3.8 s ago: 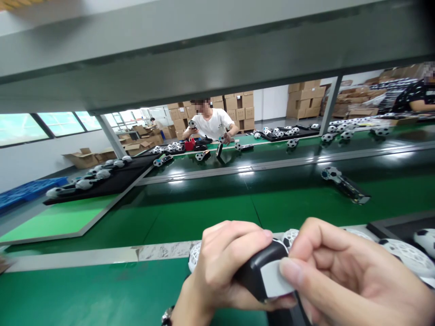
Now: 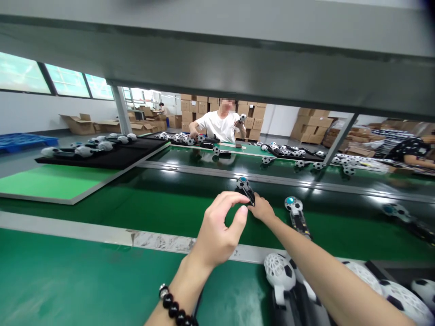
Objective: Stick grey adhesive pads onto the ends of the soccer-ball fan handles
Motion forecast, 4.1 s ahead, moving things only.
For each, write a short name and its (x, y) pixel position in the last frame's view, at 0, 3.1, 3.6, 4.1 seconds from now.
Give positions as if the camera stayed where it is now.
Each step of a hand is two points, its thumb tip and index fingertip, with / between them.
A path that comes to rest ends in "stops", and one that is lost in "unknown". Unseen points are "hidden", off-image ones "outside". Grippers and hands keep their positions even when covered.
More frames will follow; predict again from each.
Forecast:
soccer-ball fan with black handle: (246, 191) (425, 229) stops
soccer-ball fan with black handle: (297, 216) (255, 227) (251, 222) (290, 276)
left hand: (240, 203)/(248, 202) (279, 237)/(259, 223) (276, 238)/(263, 224) (304, 291)/(303, 256)

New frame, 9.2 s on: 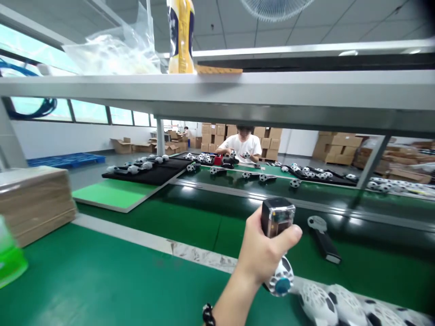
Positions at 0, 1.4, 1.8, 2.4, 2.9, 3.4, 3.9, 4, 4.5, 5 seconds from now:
soccer-ball fan with black handle: (278, 237) (325, 270) (348, 300) (350, 302) (350, 304) (350, 303) (349, 304) (349, 303) (354, 310) (335, 293)
grey adhesive pad: hidden hidden (386, 316) (380, 320) (380, 321) (383, 321) (383, 319) (383, 319) outside (341, 297)
left hand: (301, 234)/(287, 234) (367, 309)/(332, 254) outside/(364, 286) outside/(362, 287) outside/(363, 288) outside/(365, 290) outside/(366, 291) outside/(365, 289) outside/(367, 280) outside/(325, 247)

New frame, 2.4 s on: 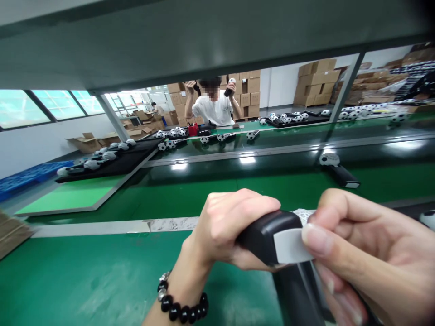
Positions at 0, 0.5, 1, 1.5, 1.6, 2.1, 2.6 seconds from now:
soccer-ball fan with black handle: (266, 237) (267, 239) (266, 239) (266, 239) (265, 238) (269, 244) (260, 230)
grey adhesive pad: (292, 245) (291, 248) (292, 248) (291, 247) (290, 247) (284, 254) (265, 231)
left hand: (312, 288)/(284, 217) (309, 278)/(284, 217) (305, 279)/(285, 219) (308, 275)/(286, 219) (308, 278)/(286, 218) (305, 277)/(284, 210) (292, 282)/(251, 187)
right hand: (281, 228)/(319, 251) (277, 225)/(315, 251) (279, 228)/(321, 254) (274, 234)/(317, 255) (272, 233)/(318, 255) (340, 196)/(303, 224) (246, 249)/(236, 217)

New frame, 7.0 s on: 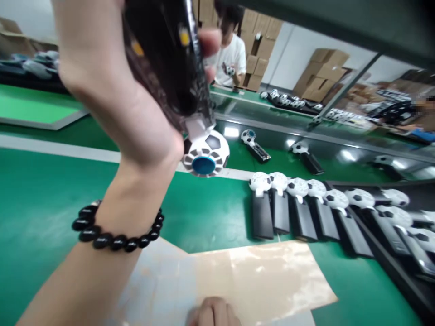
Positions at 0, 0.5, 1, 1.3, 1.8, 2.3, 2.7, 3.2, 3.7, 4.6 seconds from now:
soccer-ball fan with black handle: (180, 86) (242, 90) (268, 140) (274, 150) (279, 153) (278, 155) (276, 157) (277, 157) (275, 156) (282, 154)
grey adhesive pad: hidden hidden (316, 160) (283, 165) (281, 161) (283, 161) (282, 162) (283, 163) (280, 164) (274, 165)
left hand: (71, 50)/outside (190, 2)/(212, 68) (282, 159)/(273, 138) (290, 167)/(278, 147) (291, 174)/(279, 150) (293, 176)/(283, 151) (293, 177)/(283, 152) (294, 176)/(284, 152) (292, 177)/(283, 151) (292, 179)/(290, 143)

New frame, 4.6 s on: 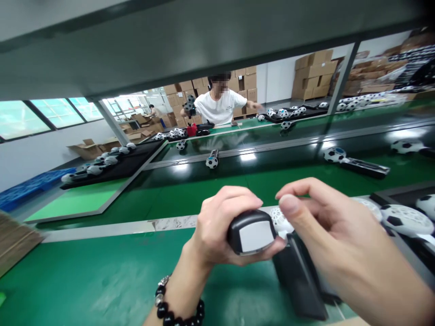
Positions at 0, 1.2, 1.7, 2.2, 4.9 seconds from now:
soccer-ball fan with black handle: (250, 232) (302, 162) stops
soccer-ball fan with black handle: (355, 163) (380, 154) (390, 160) (381, 167) hidden
soccer-ball fan with black handle: (213, 159) (213, 159) (222, 158) (201, 172) hidden
left hand: (286, 248)/(264, 206) (242, 184)/(240, 174) (242, 159)/(239, 152) (202, 147)/(209, 155) unknown
right hand: (265, 202)/(268, 215) (384, 160)/(390, 155) (408, 162)/(419, 167) (409, 174)/(381, 187) unknown

